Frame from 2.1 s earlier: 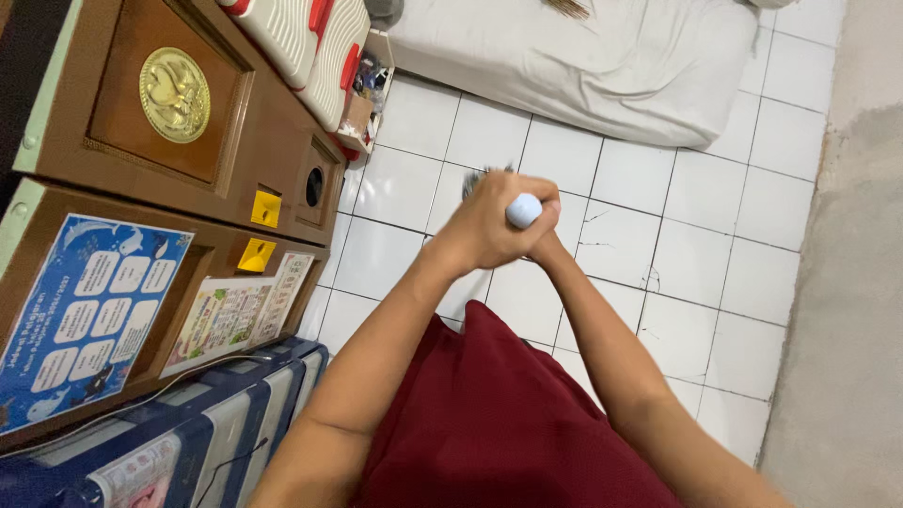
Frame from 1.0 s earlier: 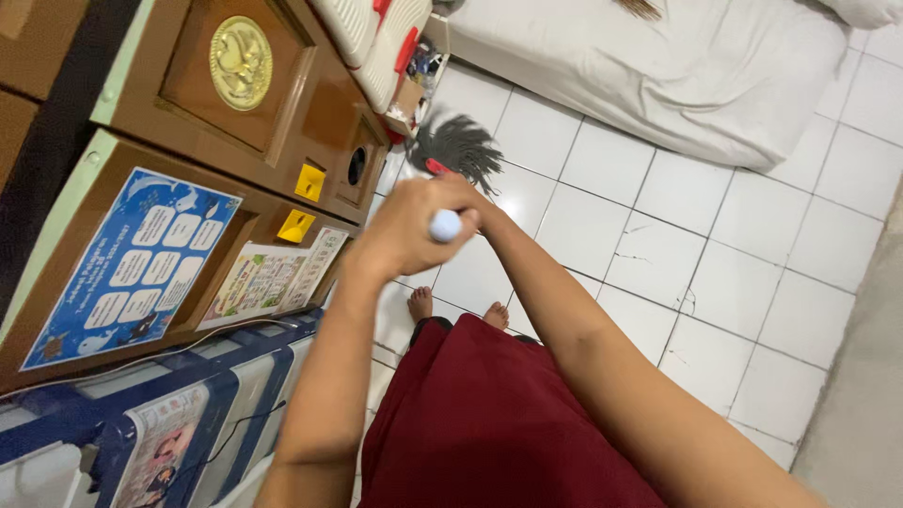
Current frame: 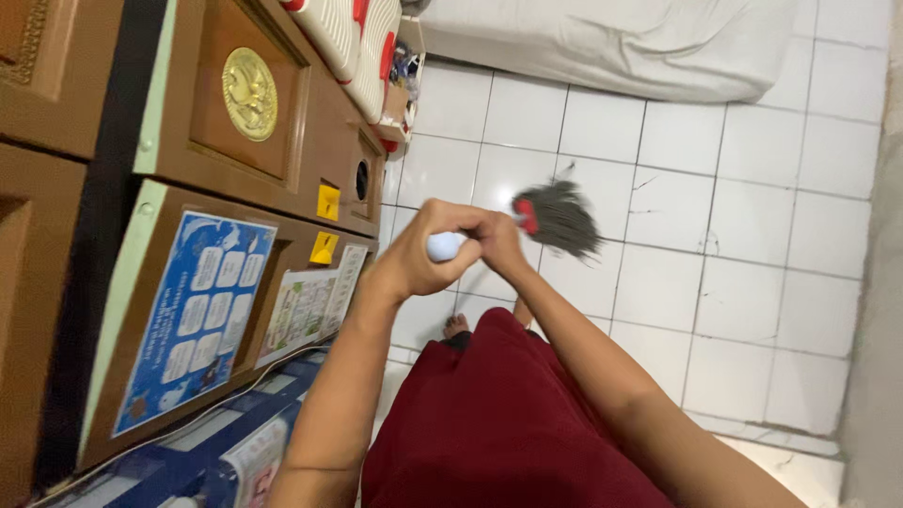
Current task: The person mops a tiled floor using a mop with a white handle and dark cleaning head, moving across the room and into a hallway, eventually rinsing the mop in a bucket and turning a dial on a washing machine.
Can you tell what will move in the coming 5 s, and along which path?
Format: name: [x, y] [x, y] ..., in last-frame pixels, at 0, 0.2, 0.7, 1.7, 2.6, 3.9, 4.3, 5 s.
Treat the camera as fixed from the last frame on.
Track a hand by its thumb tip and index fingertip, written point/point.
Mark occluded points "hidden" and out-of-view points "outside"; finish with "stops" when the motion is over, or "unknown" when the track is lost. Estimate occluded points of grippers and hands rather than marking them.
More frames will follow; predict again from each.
string mop with white handle and dark head: [522, 219] [441, 203] [494, 229] [404, 272] [648, 357] [586, 308] [482, 325] [598, 391]
left hand: [475, 247]/[481, 246] [467, 252]/[465, 247] [537, 307]/[546, 310] [506, 327]/[504, 324] [586, 437]/[591, 429] [537, 447]/[547, 445] [452, 440]/[454, 439] [559, 472]/[577, 466]
right hand: [461, 238]/[463, 225] [423, 231]/[414, 222] [491, 261]/[491, 257] [426, 288]/[427, 264] [567, 336]/[579, 347] [522, 334]/[538, 338] [429, 324]/[449, 328] [525, 376]/[529, 368]

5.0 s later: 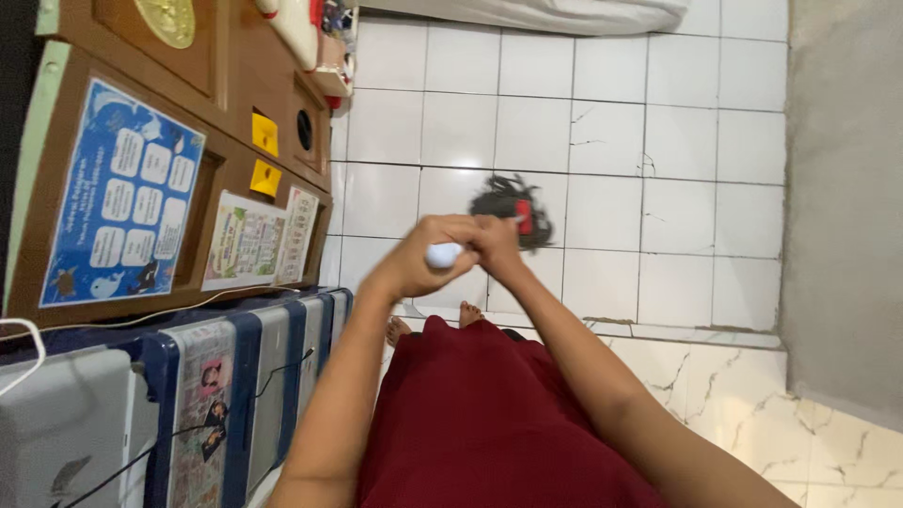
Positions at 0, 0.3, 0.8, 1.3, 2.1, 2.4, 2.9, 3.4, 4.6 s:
string mop with white handle and dark head: [516, 222] [582, 225] [457, 155] [577, 204] [343, 228] [345, 224] [526, 268] [316, 265] [316, 241]
left hand: [471, 259]/[487, 254] [492, 275]/[499, 275] [494, 254]/[509, 239] [556, 264]/[568, 261] [420, 254]/[424, 248] [413, 264]/[419, 258] [441, 300]/[449, 301] [302, 351]/[303, 344] [319, 363]/[326, 353]
right hand: [462, 247]/[465, 238] [505, 237]/[517, 250] [441, 193]/[455, 202] [528, 231]/[541, 234] [388, 231]/[377, 235] [381, 258]/[373, 246] [476, 275]/[480, 266] [320, 275]/[342, 271] [333, 283]/[352, 280]

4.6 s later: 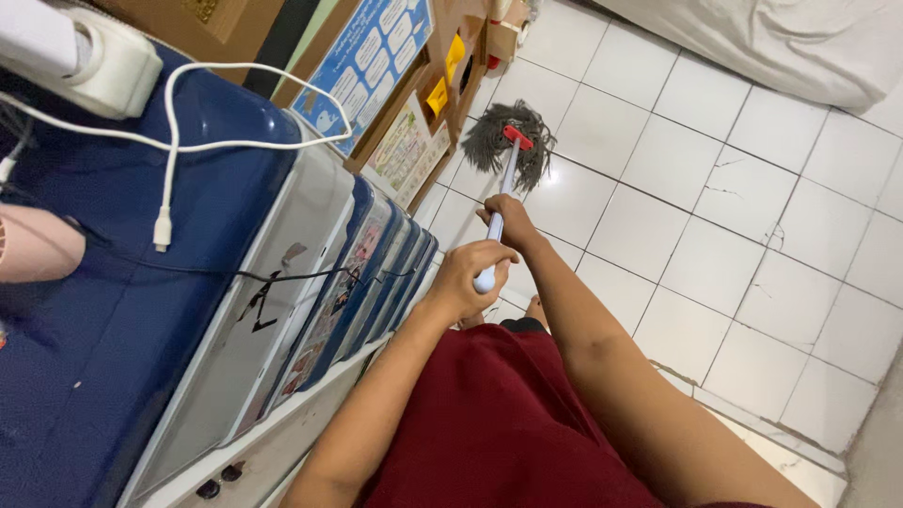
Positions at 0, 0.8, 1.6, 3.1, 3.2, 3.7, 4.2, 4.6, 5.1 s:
string mop with white handle and dark head: [512, 158] [644, 261] [673, 256] [685, 198] [704, 211] [842, 336] [732, 317] [611, 278] [795, 381]
left hand: [510, 259]/[517, 254] [701, 284]/[715, 295] [722, 280]/[722, 287] [764, 300]/[774, 296] [769, 298]/[780, 300] [784, 349]/[785, 352] [813, 316]/[801, 311] [805, 332]/[805, 335] [817, 362]/[824, 364]
right hand: [479, 212]/[495, 217] [585, 254]/[593, 244] [586, 252]/[588, 244] [627, 218]/[631, 225] [631, 218]/[642, 235] [713, 306]/[721, 321] [625, 274]/[631, 253] [597, 270]/[597, 265] [705, 339]/[706, 328]

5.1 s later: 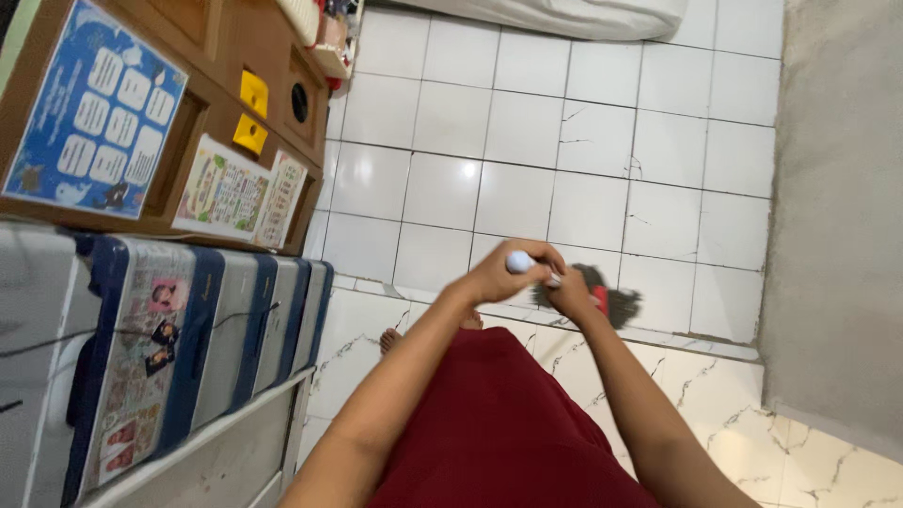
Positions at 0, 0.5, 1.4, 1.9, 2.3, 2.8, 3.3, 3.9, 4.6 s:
string mop with white handle and dark head: [593, 296] [459, 307] [382, 404] [342, 502] outside outside outside outside outside
left hand: [549, 277]/[559, 276] [402, 252]/[411, 251] [251, 409]/[276, 396] outside/[265, 498] outside outside outside outside outside
right hand: [547, 282]/[546, 272] [427, 279]/[423, 271] [350, 369]/[348, 359] [300, 450]/[285, 446] [321, 488]/[289, 487] outside outside outside outside

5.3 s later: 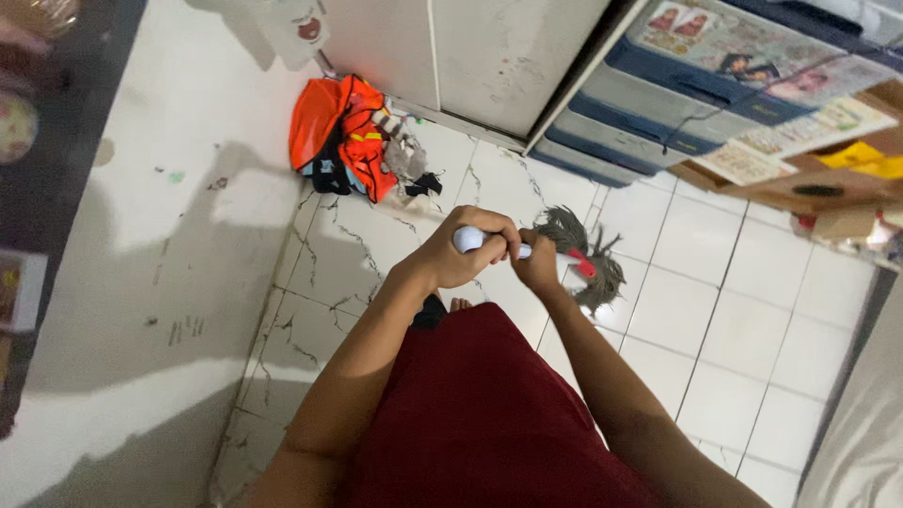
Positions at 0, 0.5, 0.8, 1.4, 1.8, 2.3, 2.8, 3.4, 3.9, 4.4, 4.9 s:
string mop with white handle and dark head: [569, 261] [409, 224] [468, 287] [447, 295] [214, 254] [326, 274] [381, 300] [256, 343] [487, 393] [254, 405] [295, 410]
left hand: [504, 241]/[512, 254] [509, 256]/[504, 259] [492, 263]/[494, 268] [344, 261]/[353, 274] [252, 287]/[253, 287] [275, 358]/[284, 357] [244, 347]/[255, 354] [297, 465]/[299, 465] [378, 472]/[385, 467] outside outside
right hand: [510, 248]/[511, 239] [440, 230]/[427, 214] [450, 244]/[443, 226] [401, 264]/[407, 263] [260, 252]/[260, 248] [340, 279]/[341, 274] [355, 278]/[363, 285] [292, 334]/[306, 338] [434, 356]/[447, 365] [279, 397]/[288, 389] [311, 398]/[320, 397]

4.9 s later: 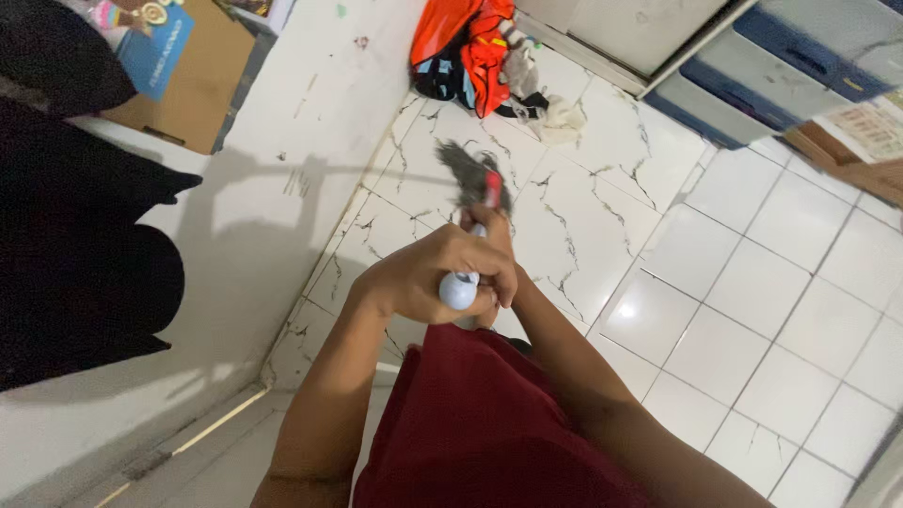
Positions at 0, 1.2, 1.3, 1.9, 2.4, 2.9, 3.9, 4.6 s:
string mop with white handle and dark head: [490, 198] [359, 232] [404, 240] [537, 254] [397, 169] [554, 193] [414, 189] [574, 196]
left hand: [484, 300]/[496, 302] [383, 323]/[388, 327] [384, 317]/[393, 323] [437, 250]/[450, 256] [454, 262]/[457, 265] [512, 237]/[518, 238] [452, 259]/[456, 264] [490, 226]/[501, 228]
right hand: [461, 229]/[471, 229] [380, 254]/[368, 248] [394, 254]/[390, 252] [479, 239]/[482, 240] [401, 207]/[411, 208] [500, 217]/[504, 205] [411, 234]/[404, 224] [503, 198]/[512, 203]

